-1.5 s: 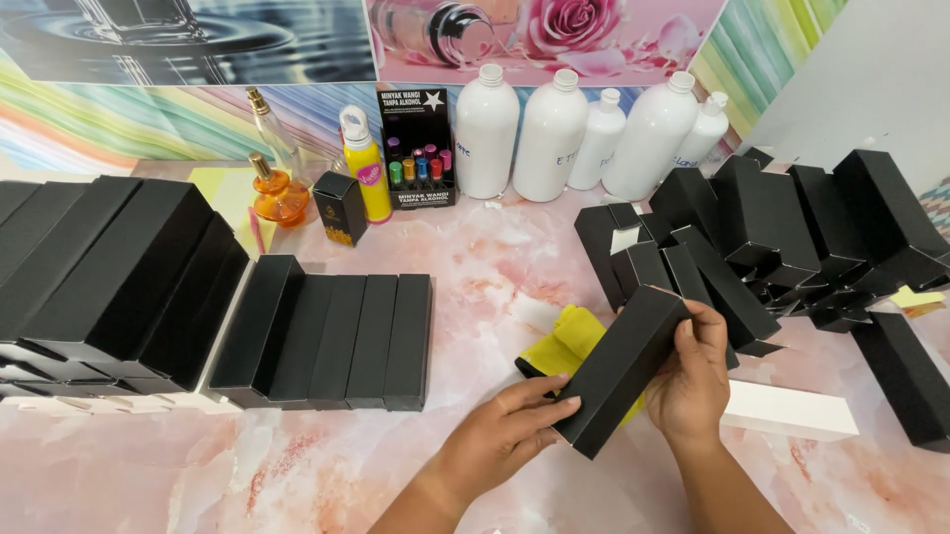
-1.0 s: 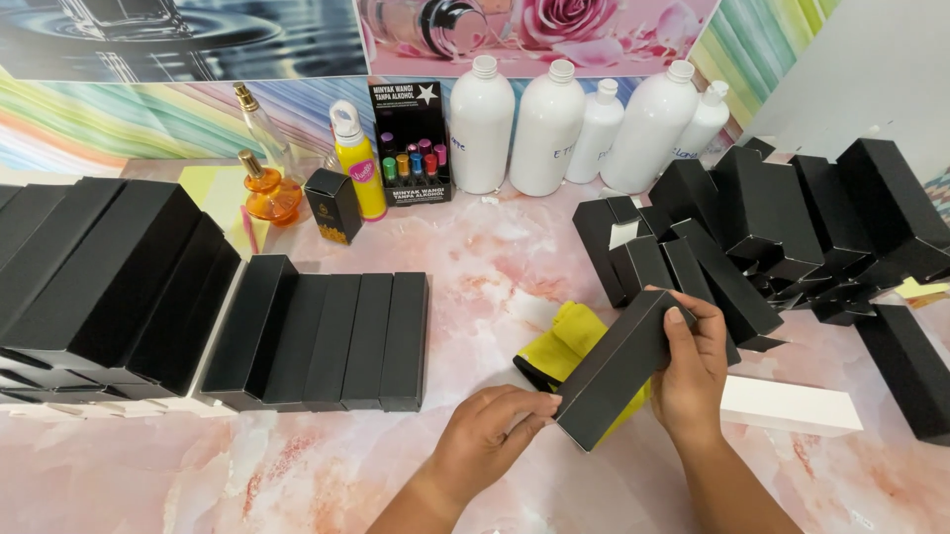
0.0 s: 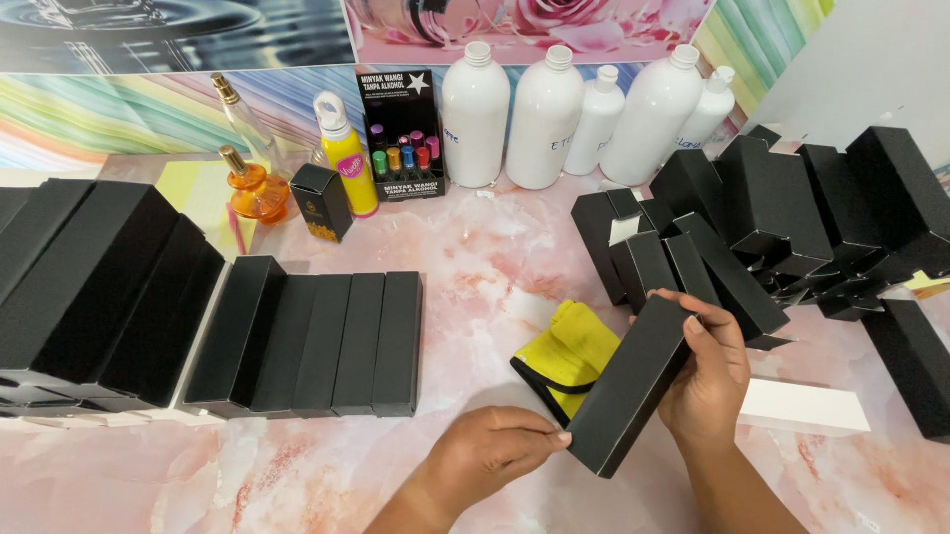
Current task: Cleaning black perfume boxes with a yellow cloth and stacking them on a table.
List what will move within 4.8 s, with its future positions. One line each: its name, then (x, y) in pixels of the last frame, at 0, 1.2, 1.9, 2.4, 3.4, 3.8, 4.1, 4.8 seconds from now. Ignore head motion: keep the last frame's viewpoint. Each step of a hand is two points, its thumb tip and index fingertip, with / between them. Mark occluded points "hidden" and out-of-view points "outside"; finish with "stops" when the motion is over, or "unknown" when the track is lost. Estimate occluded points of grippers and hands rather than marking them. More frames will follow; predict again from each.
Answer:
long black perfume box: (631, 384) (596, 365) (590, 342) (594, 339) (356, 310) (271, 333) (265, 335) (264, 330)
left hand: (556, 450)/(563, 441) (558, 429)/(551, 365) (543, 402)/(530, 349) (542, 409)/(529, 351) (386, 447)/(301, 410) (329, 452)/(246, 419) (326, 446)/(247, 413) (372, 459)/(294, 413)
right hand: (688, 323)/(687, 307) (662, 324)/(652, 304) (681, 317)/(666, 299) (675, 315)/(677, 302) (386, 250)/(379, 223) (294, 271)/(290, 243) (290, 273)/(286, 244) (310, 276)/(308, 236)

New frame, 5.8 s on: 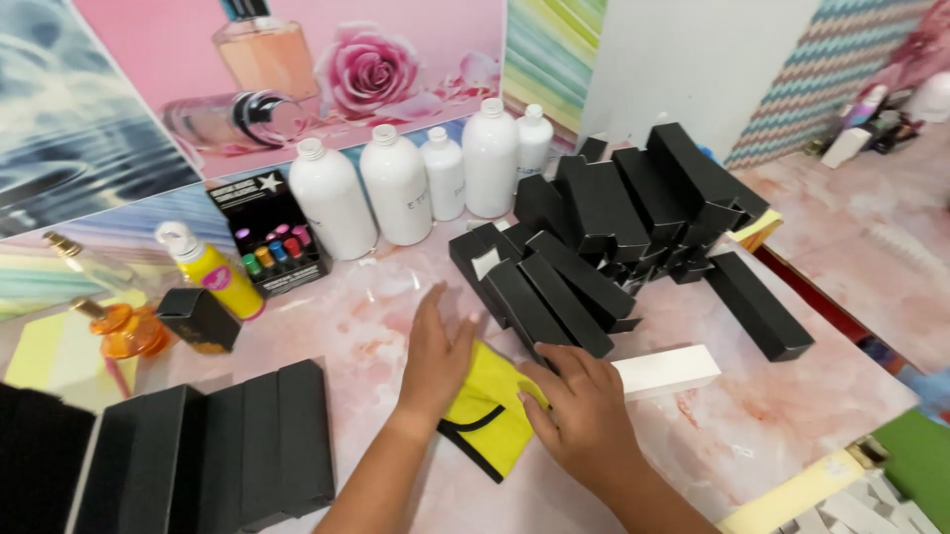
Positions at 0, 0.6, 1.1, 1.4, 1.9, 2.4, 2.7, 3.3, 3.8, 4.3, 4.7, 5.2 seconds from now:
long black perfume box: (524, 309) (522, 313) (475, 388) (429, 454) (434, 463) (450, 446) (448, 434) (451, 458) (446, 443) (453, 453) (450, 439) (404, 455)
left hand: (472, 316)/(443, 284) (487, 280)/(475, 257) (380, 407)/(385, 401) (322, 492)/(374, 452) (398, 466)/(376, 431) (416, 476)/(394, 424) (404, 467)/(391, 418) (430, 471)/(421, 472) (428, 472)/(417, 470) (438, 489)/(398, 449) (440, 468)/(400, 427) (461, 485)/(434, 422)
right hand: (527, 395)/(522, 365) (570, 378)/(581, 344) (538, 357)/(516, 335) (499, 378)/(472, 375) (502, 452)/(496, 406) (495, 465)/(493, 397) (492, 452)/(493, 389) (495, 456)/(481, 445) (498, 452)/(488, 437) (505, 417)/(494, 409) (510, 443)/(501, 383) (500, 432)/(472, 423)

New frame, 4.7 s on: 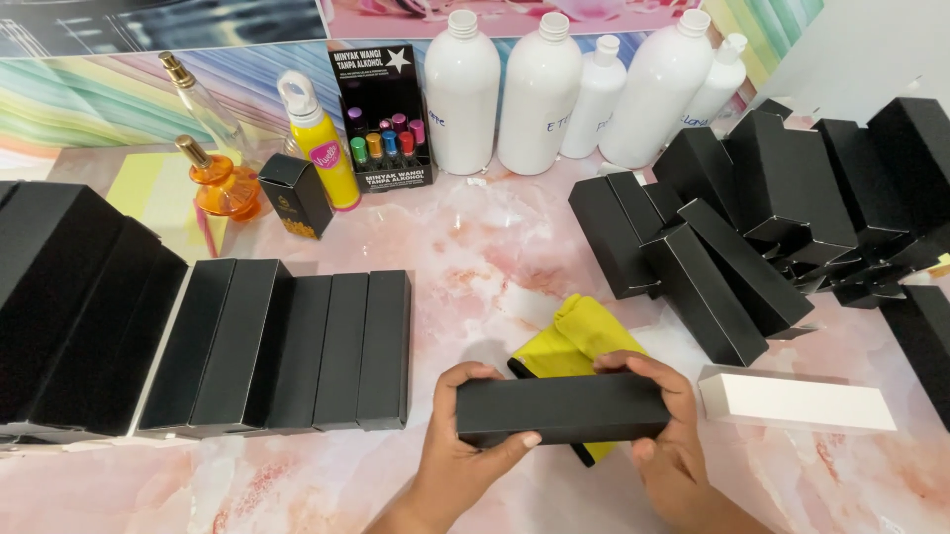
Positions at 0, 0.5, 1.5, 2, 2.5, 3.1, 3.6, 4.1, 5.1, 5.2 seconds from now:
long black perfume box: (560, 409) (499, 408) (482, 361) (480, 348) (531, 375) (513, 359) (500, 333) (499, 345) (519, 349) (522, 362)
yellow cloth with black trim: (582, 352) (582, 352) (571, 393) (590, 351) (585, 370) (615, 315) (577, 343) (576, 400) (521, 443) (564, 383)
left hand: (534, 435)/(493, 374) (557, 463)/(533, 381) (488, 406)/(481, 354) (472, 383)/(479, 340) (505, 405)/(507, 356) (476, 376)/(495, 347) (484, 385)/(476, 342) (488, 388)/(473, 361) (466, 371)/(489, 350) (474, 375)/(495, 354)
right hand: (640, 439)/(629, 362) (619, 419)/(576, 395) (561, 367)/(567, 331) (589, 371)/(611, 329) (603, 388)/(609, 350) (602, 346)/(643, 303) (575, 347)/(595, 307) (577, 448)/(594, 369) (554, 456)/(540, 404) (591, 402)/(595, 352)

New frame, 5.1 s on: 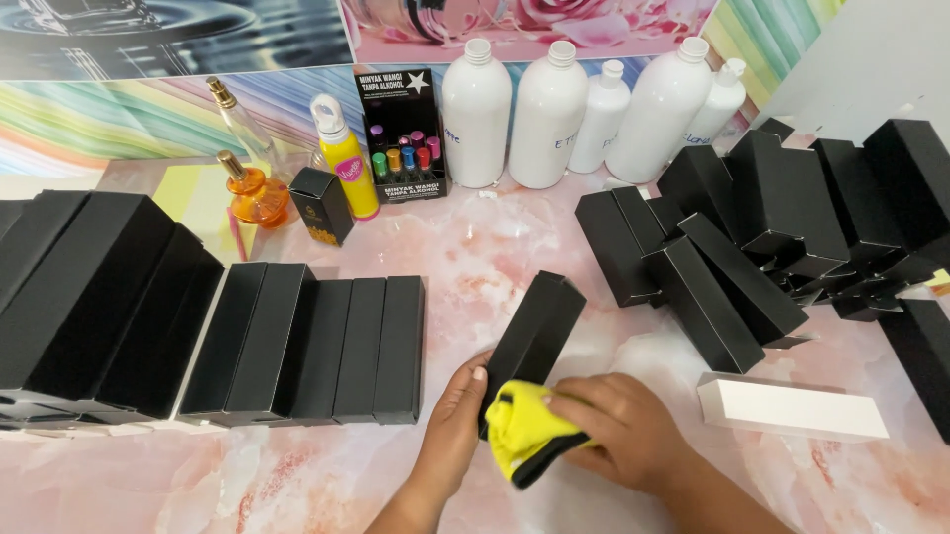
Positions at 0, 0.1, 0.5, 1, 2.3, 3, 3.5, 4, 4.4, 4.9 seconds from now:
long black perfume box: (530, 352) (533, 363) (530, 366) (523, 353) (558, 392) (536, 362) (522, 355) (504, 349) (488, 347) (474, 343)
yellow cloth with black trim: (531, 430) (571, 378) (566, 377) (627, 332) (603, 350) (603, 350) (603, 350) (574, 391) (582, 400) (553, 378)
left hand: (481, 370)/(502, 352) (488, 374)/(508, 356) (523, 406)/(512, 356) (484, 396)/(487, 341) (535, 426)/(515, 371) (516, 404)/(496, 352) (503, 398)/(484, 346) (486, 387)/(473, 342) (459, 368)/(489, 359) (448, 364)/(482, 347)
right hand: (562, 451)/(550, 403) (597, 402)/(602, 355) (582, 407)/(586, 362) (630, 342)/(675, 284) (640, 394)/(631, 367) (618, 351)/(604, 316) (605, 341)/(601, 291) (599, 393)/(587, 378) (590, 427)/(594, 390) (583, 413)/(577, 340)

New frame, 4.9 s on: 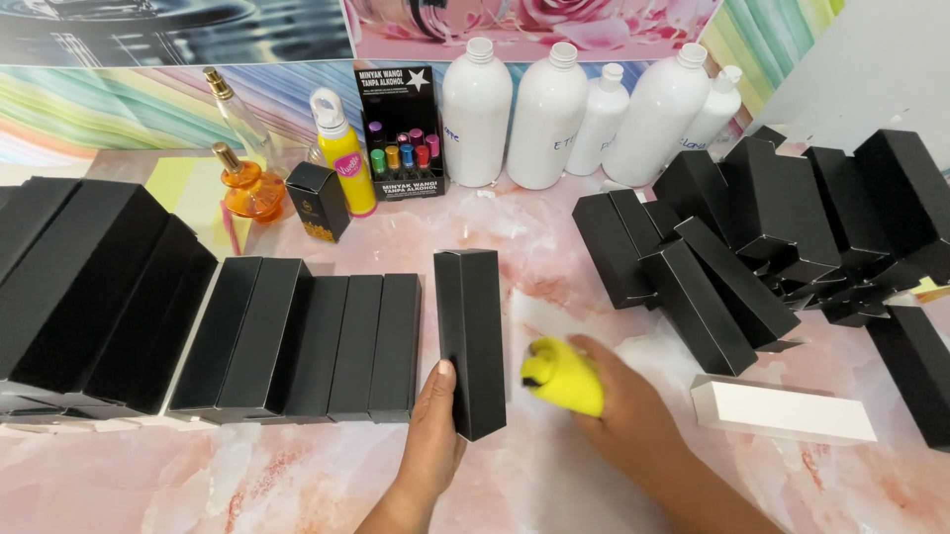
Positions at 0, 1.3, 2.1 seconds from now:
long black perfume box: (471, 343) (513, 357) (504, 354)
yellow cloth with black trim: (564, 377) (549, 415) (562, 441)
left hand: (444, 363)/(478, 346) (479, 366)/(516, 378) (501, 390)/(488, 350)
right hand: (579, 414)/(574, 341) (548, 478)/(534, 422) (557, 496)/(526, 445)

